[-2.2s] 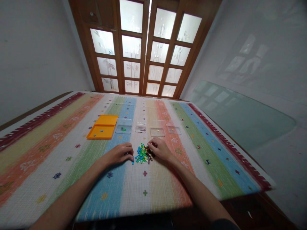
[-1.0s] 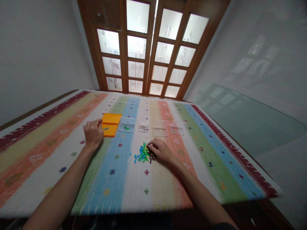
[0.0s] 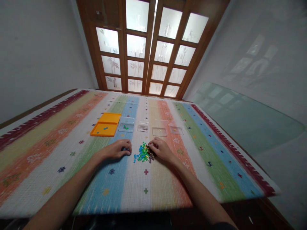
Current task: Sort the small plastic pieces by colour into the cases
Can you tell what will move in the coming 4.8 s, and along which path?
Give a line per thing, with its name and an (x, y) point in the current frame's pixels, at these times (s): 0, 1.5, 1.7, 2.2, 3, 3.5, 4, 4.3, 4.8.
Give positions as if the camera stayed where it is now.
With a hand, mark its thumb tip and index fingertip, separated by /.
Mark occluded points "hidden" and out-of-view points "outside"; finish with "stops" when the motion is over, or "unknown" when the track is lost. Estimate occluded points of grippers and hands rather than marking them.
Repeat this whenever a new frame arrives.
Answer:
small blue plastic piece: (130, 153) hidden (105, 129) stops
small blue plastic piece: (135, 156) (135, 156) (135, 156) (134, 154) (107, 131) stops
small blue plastic piece: hidden hidden hidden hidden (134, 155) (134, 155) (134, 154) (121, 131) (97, 131)
left hand: (131, 153)/(130, 155) (111, 129)/(112, 127) (132, 154)/(135, 152) (132, 151)/(134, 152) (108, 131)/(106, 131) (126, 146)/(127, 144) (134, 156)/(135, 158) (120, 132)/(121, 133) (100, 129)/(100, 130)

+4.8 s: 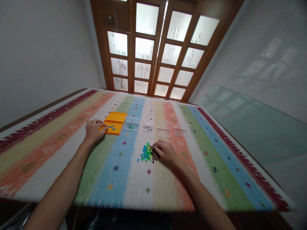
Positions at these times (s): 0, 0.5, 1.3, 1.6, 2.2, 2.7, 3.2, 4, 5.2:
small blue plastic piece: (138, 160) (138, 160) (137, 150) (126, 131) (117, 128) stops
small blue plastic piece: hidden hidden hidden hidden hidden (140, 152) (140, 151) (118, 128) (116, 131)
left hand: (107, 127)/(106, 128) (115, 126)/(113, 131) (139, 150)/(135, 152) (126, 133)/(126, 134) (117, 129)/(118, 129) (124, 133)/(125, 133) (139, 153)/(140, 155) (119, 128)/(117, 129) (138, 146)/(140, 145)

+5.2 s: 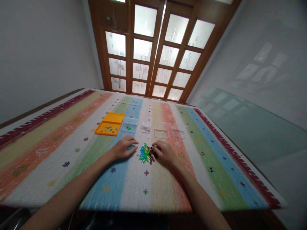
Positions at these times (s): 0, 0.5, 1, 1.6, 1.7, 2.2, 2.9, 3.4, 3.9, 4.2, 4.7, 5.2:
small blue plastic piece: (138, 155) (138, 155) (138, 151) (125, 135) (117, 131) (101, 127) (102, 128) hidden hidden hidden hidden hidden
left hand: (136, 147)/(138, 146) (139, 151)/(140, 151) (138, 150)/(139, 151) (125, 136)/(126, 136) (116, 130)/(117, 130) (101, 127)/(100, 128) (140, 151)/(143, 149) (142, 157)/(145, 156) (145, 154)/(148, 153) (145, 153)/(146, 155) (143, 152)/(143, 153) (137, 147)/(136, 149)
right hand: (153, 147)/(152, 150) (153, 147)/(152, 149) (153, 147)/(152, 149) (153, 147)/(152, 150) (153, 147)/(152, 150) (154, 147)/(152, 150) (151, 148)/(149, 150) (148, 150)/(147, 151) (148, 152)/(148, 152) (149, 154)/(149, 153) (148, 152)/(148, 152) (151, 149)/(150, 150)

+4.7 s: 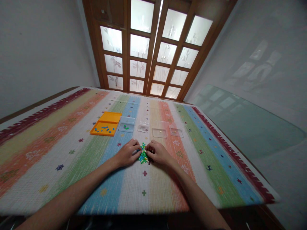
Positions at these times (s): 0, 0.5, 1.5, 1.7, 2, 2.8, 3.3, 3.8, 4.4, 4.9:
small yellow plastic piece: (145, 151) (148, 147) (162, 132) stops
small yellow plastic piece: hidden hidden hidden hidden (141, 148) (159, 132) stops
left hand: (141, 152)/(142, 153) (135, 147)/(134, 149) (135, 146)/(135, 148) (137, 148)/(137, 148) (138, 151)/(140, 151) (136, 148)/(139, 148) (138, 151)/(140, 150) (139, 152)/(142, 151) (142, 154)/(145, 149) (141, 152)/(143, 151)
right hand: (147, 152)/(146, 152) (149, 149)/(148, 149) (164, 133)/(161, 133) (150, 143)/(148, 143) (140, 149)/(140, 151) (160, 132)/(158, 133) (157, 142)/(157, 143) (154, 158)/(150, 155) (151, 150)/(149, 150) (143, 151)/(143, 151)

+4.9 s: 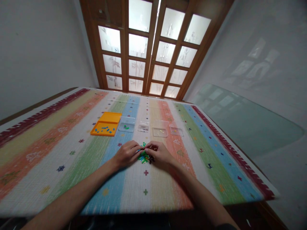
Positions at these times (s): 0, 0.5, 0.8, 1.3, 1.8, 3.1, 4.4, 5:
small brown plastic piece: (144, 148) (144, 130) stops
left hand: (142, 151)/(143, 150) (135, 144)/(138, 138) (135, 145)/(139, 139) (136, 146)/(139, 141) (136, 147)/(140, 143) (136, 147)/(140, 144) (138, 152)/(141, 152) (138, 152)/(140, 153)
right hand: (144, 150)/(144, 150) (146, 132)/(145, 131) (146, 128)/(145, 128) (153, 137)/(151, 137) (157, 157)/(155, 155) (156, 143)/(154, 145) (161, 151)/(158, 151) (153, 143)/(151, 143)

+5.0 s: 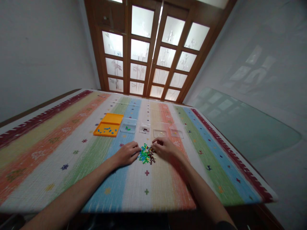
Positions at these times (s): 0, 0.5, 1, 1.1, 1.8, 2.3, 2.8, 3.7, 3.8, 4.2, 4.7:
small brown plastic piece: (153, 144) (146, 129) stops
small green plastic piece: hidden hidden hidden hidden (144, 150) (141, 150) (127, 127) stops
left hand: (139, 153)/(141, 153) (139, 152)/(140, 154) (140, 153)/(142, 154) (141, 153)/(141, 154) (141, 152)/(144, 153) (140, 152)/(142, 154) (127, 127)/(127, 129) (138, 148)/(139, 148) (139, 151)/(141, 151) (140, 155)/(143, 156) (142, 154)/(142, 156)
right hand: (154, 144)/(152, 145) (147, 130)/(145, 130) (151, 143)/(147, 142) (152, 145)/(149, 145) (152, 147)/(149, 147) (152, 147)/(149, 147) (152, 148)/(149, 148) (151, 149)/(147, 149) (150, 150)/(146, 150) (149, 152)/(145, 153) (150, 152)/(146, 153)

